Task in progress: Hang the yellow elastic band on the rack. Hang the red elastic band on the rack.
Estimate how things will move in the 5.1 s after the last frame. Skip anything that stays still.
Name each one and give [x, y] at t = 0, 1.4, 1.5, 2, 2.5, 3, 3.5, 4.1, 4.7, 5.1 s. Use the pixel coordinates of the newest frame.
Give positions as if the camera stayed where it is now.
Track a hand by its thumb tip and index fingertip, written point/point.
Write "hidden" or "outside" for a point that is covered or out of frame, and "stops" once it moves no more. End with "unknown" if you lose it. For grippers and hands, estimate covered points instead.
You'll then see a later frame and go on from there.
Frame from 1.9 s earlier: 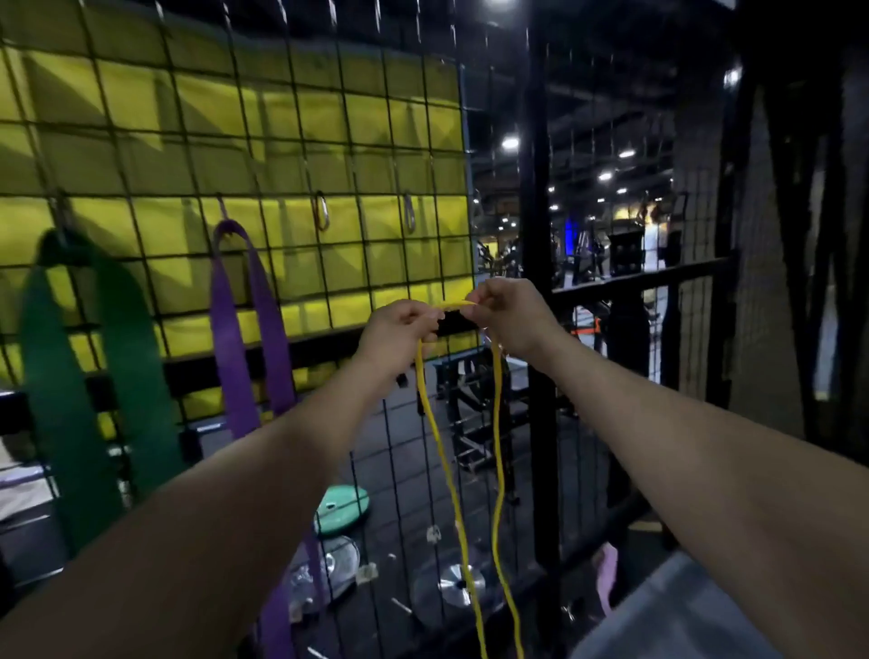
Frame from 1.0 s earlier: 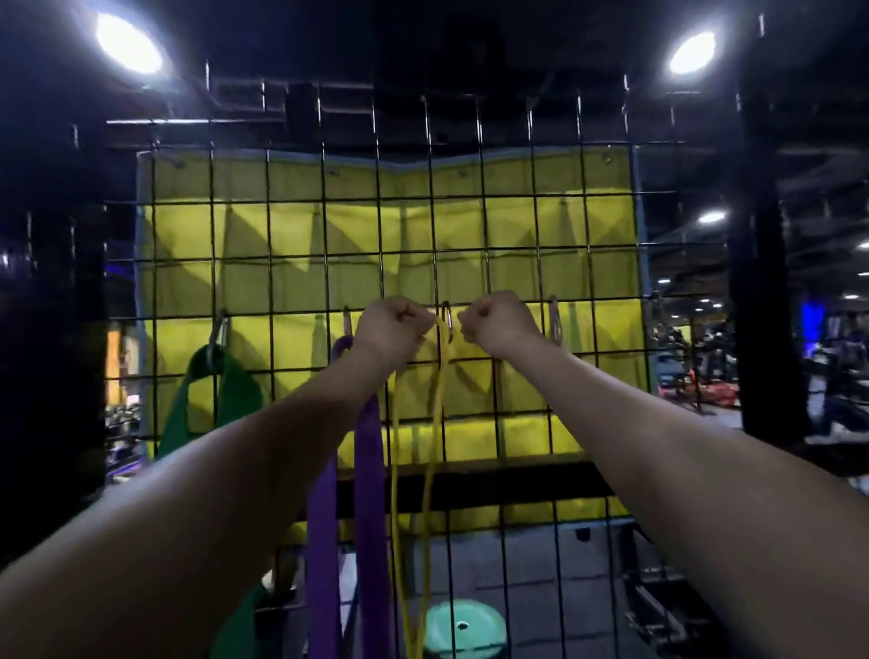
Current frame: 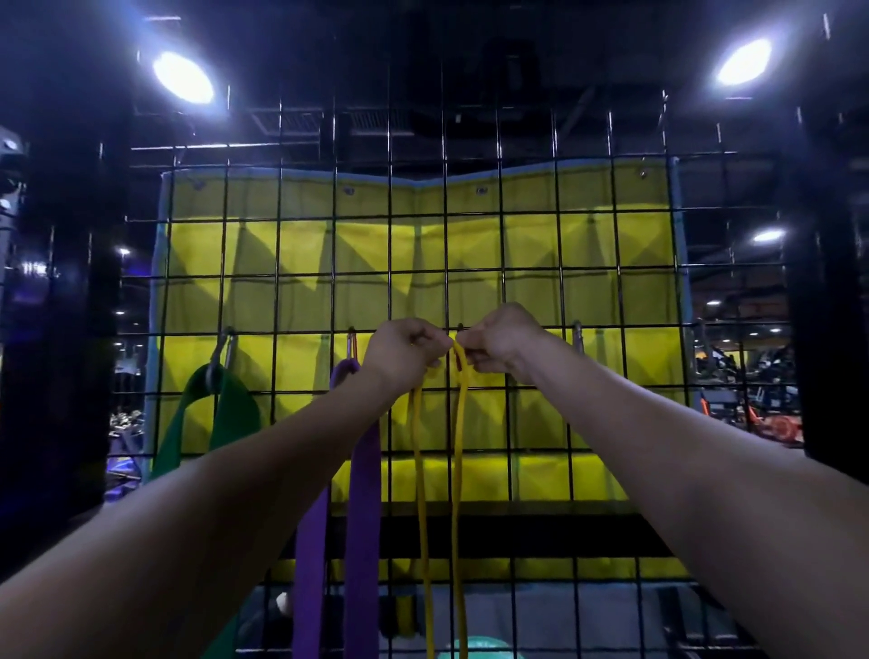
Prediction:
yellow elastic band: [458, 489] [443, 467] [445, 465] [463, 487] [470, 535] outside outside outside stops
left hand: [445, 338]/[448, 339] [446, 339]/[453, 341] [454, 336]/[458, 346] [474, 356]/[480, 361] [465, 368]/[466, 365] [465, 477]/[457, 464] [465, 651]/outside outside unknown
right hand: [457, 338]/[467, 344] [460, 331]/[465, 334] [467, 332]/[468, 334] [476, 333]/[480, 339] [469, 344]/[466, 341] [500, 492]/[502, 480] outside/[539, 647] outside unknown

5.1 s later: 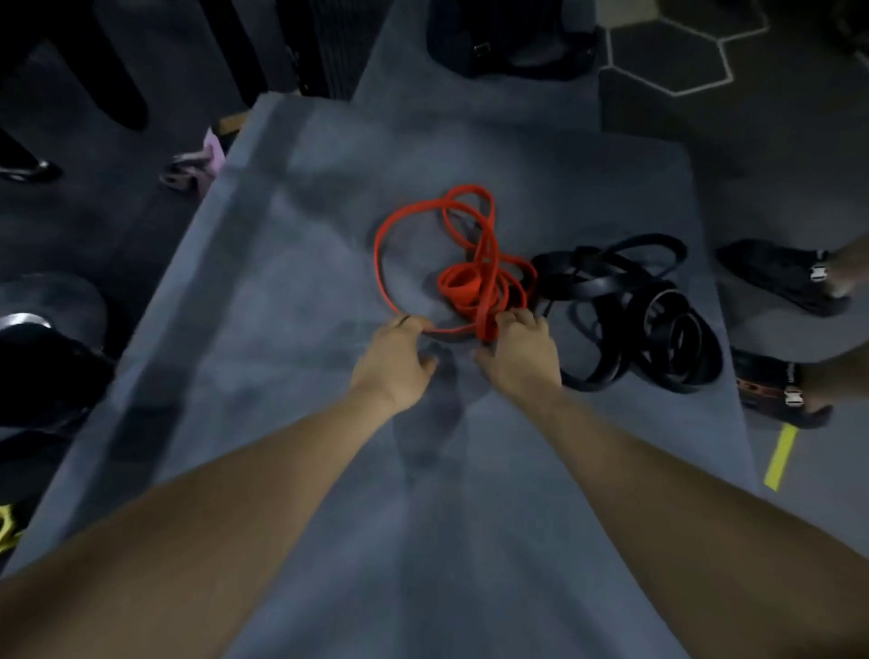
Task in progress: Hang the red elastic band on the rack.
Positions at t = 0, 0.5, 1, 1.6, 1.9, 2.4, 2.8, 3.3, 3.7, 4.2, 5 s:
red elastic band: [478, 274] [453, 277] hidden hidden hidden hidden hidden hidden hidden hidden hidden
left hand: [433, 351]/[429, 316] [419, 330]/[417, 297] unknown
right hand: [479, 348]/[497, 323] [479, 307]/[489, 302] unknown

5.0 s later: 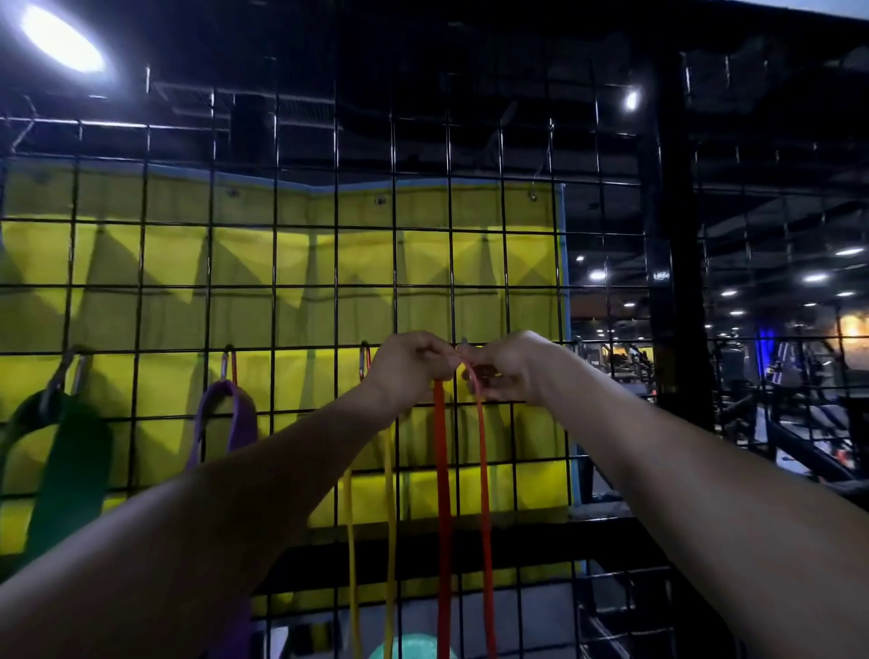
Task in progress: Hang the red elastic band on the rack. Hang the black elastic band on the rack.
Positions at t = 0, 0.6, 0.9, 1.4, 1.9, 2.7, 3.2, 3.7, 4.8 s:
red elastic band: [486, 510] [484, 500] [501, 498] [483, 509] [502, 538] outside outside outside outside
left hand: [460, 357]/[460, 356] [457, 348]/[460, 348] [457, 347]/[460, 350] [456, 373]/[463, 378] [465, 389]/[469, 394] [482, 541]/[464, 481] outside outside unknown
right hand: [456, 352]/[469, 365] [455, 347]/[468, 362] [475, 351]/[485, 352] [453, 346]/[467, 363] [464, 346]/[475, 375] [533, 532]/[533, 518] outside outside unknown

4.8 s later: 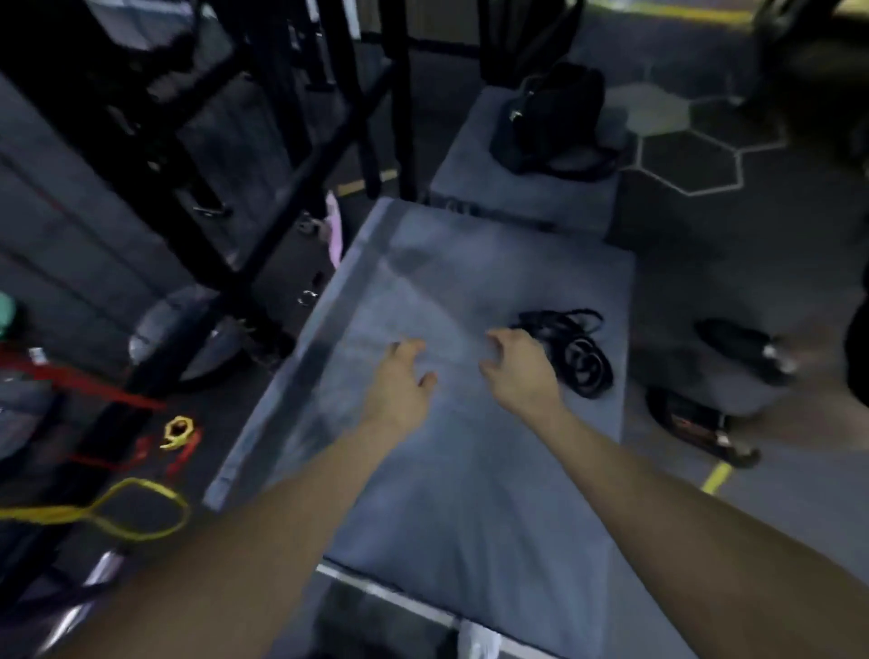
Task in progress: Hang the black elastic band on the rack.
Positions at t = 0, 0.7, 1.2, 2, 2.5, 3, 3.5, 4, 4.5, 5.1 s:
black elastic band: [570, 349] [562, 351] [554, 355] [503, 343] [370, 261] hidden hidden hidden hidden hidden
left hand: [430, 376]/[420, 349] [531, 381]/[531, 360] [519, 377]/[519, 372] [465, 246]/[439, 210] outside unknown
right hand: [483, 363]/[488, 348] [567, 390]/[582, 373] [568, 390]/[566, 389] [503, 203]/[464, 186] outside unknown

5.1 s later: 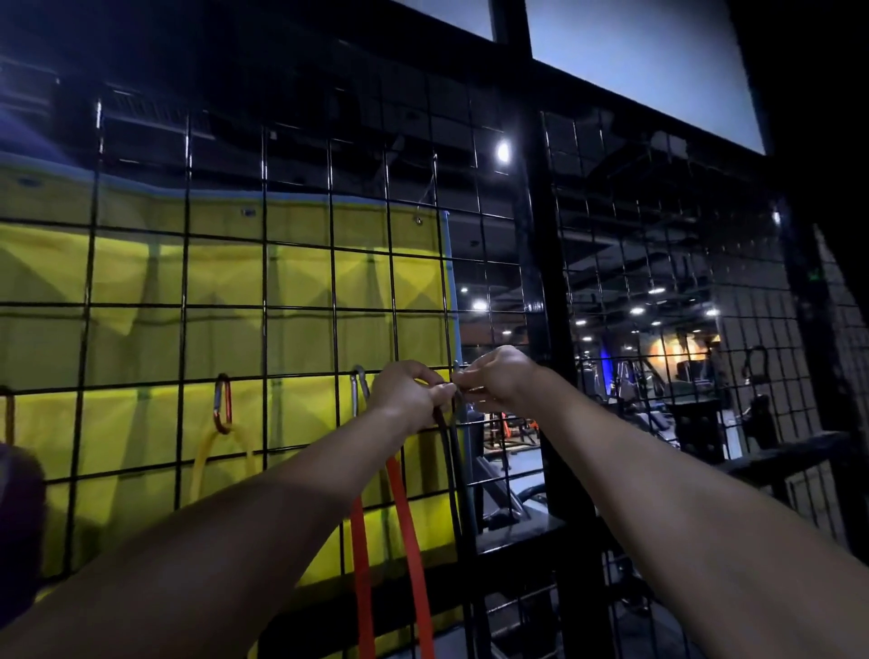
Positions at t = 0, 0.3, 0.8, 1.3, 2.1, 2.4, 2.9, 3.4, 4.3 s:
black elastic band: [459, 516] [458, 510] [467, 500] [495, 496] [495, 541] [503, 556] [478, 645] outside outside
left hand: [458, 386]/[450, 386] [460, 373]/[453, 374] [460, 368]/[460, 368] [459, 362]/[455, 371] [463, 427]/[462, 414] [474, 433]/[465, 415] [472, 461]/[462, 423] [496, 610]/[479, 529] outside
right hand: [450, 379]/[456, 386] [450, 375]/[458, 383] [458, 374]/[468, 384] [466, 376]/[467, 378] [458, 374]/[467, 388] [469, 384]/[463, 386] [528, 465]/[521, 460] [546, 607]/[533, 557] outside

